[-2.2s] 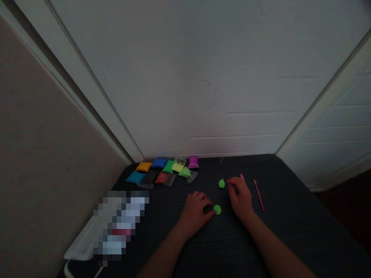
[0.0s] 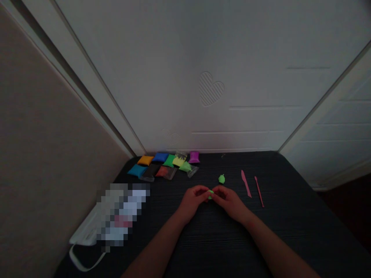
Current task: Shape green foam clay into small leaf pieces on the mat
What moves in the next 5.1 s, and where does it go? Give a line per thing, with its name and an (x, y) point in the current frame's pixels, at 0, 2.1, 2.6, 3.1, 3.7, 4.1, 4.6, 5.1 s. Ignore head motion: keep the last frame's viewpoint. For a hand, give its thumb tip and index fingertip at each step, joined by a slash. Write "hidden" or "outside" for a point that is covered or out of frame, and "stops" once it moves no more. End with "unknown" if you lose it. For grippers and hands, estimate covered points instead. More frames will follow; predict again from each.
flat green clay disc: (211, 195) (204, 191) (203, 187) (205, 187) stops
left hand: (211, 192)/(212, 192) (202, 191)/(202, 187) (202, 189)/(202, 185) (203, 187)/(204, 186) (204, 188)/(202, 179) stops

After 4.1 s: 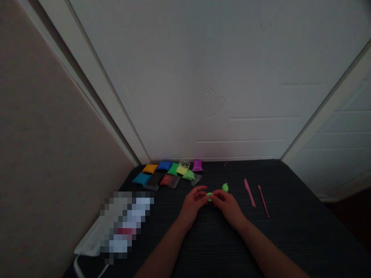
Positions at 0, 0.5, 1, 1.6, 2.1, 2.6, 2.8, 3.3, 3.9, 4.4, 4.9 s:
left hand: (208, 197)/(206, 188) (208, 198)/(205, 188) (210, 198)/(207, 188) (211, 200)/(208, 190) (209, 199)/(206, 189) (209, 199)/(205, 189) (210, 200)/(207, 190) (211, 200)/(210, 196) (211, 200)/(212, 200) (211, 199)/(211, 196) (209, 199)/(210, 195)

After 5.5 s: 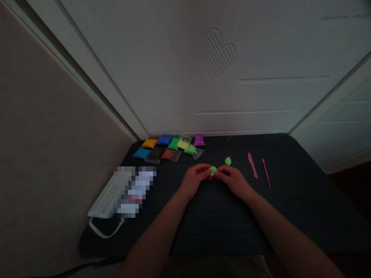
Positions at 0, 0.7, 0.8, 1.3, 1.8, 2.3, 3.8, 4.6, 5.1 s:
right hand: (215, 174)/(214, 175) (216, 179)/(212, 167) stops

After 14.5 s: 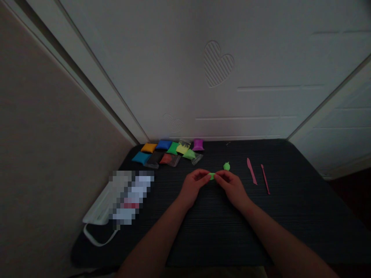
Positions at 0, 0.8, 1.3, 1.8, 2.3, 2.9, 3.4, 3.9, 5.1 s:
flat green clay disc: (212, 176) (212, 175) (211, 174) (215, 169) (222, 140) (220, 156) (219, 165) (214, 155) (221, 161)
left hand: (210, 176)/(211, 174) (210, 176)/(210, 174) (210, 177)/(209, 170) (214, 171)/(216, 167) (208, 133)/(212, 150) (213, 156)/(214, 178) (215, 160)/(218, 174) (211, 164)/(216, 163) (222, 168)/(224, 161)
right hand: (217, 176)/(214, 177) (214, 178)/(214, 180) (213, 178)/(212, 179) (217, 172)/(216, 174) (226, 144)/(223, 147) (239, 147)/(229, 163) (227, 162)/(228, 178) (221, 162)/(218, 168) (231, 163)/(229, 161)

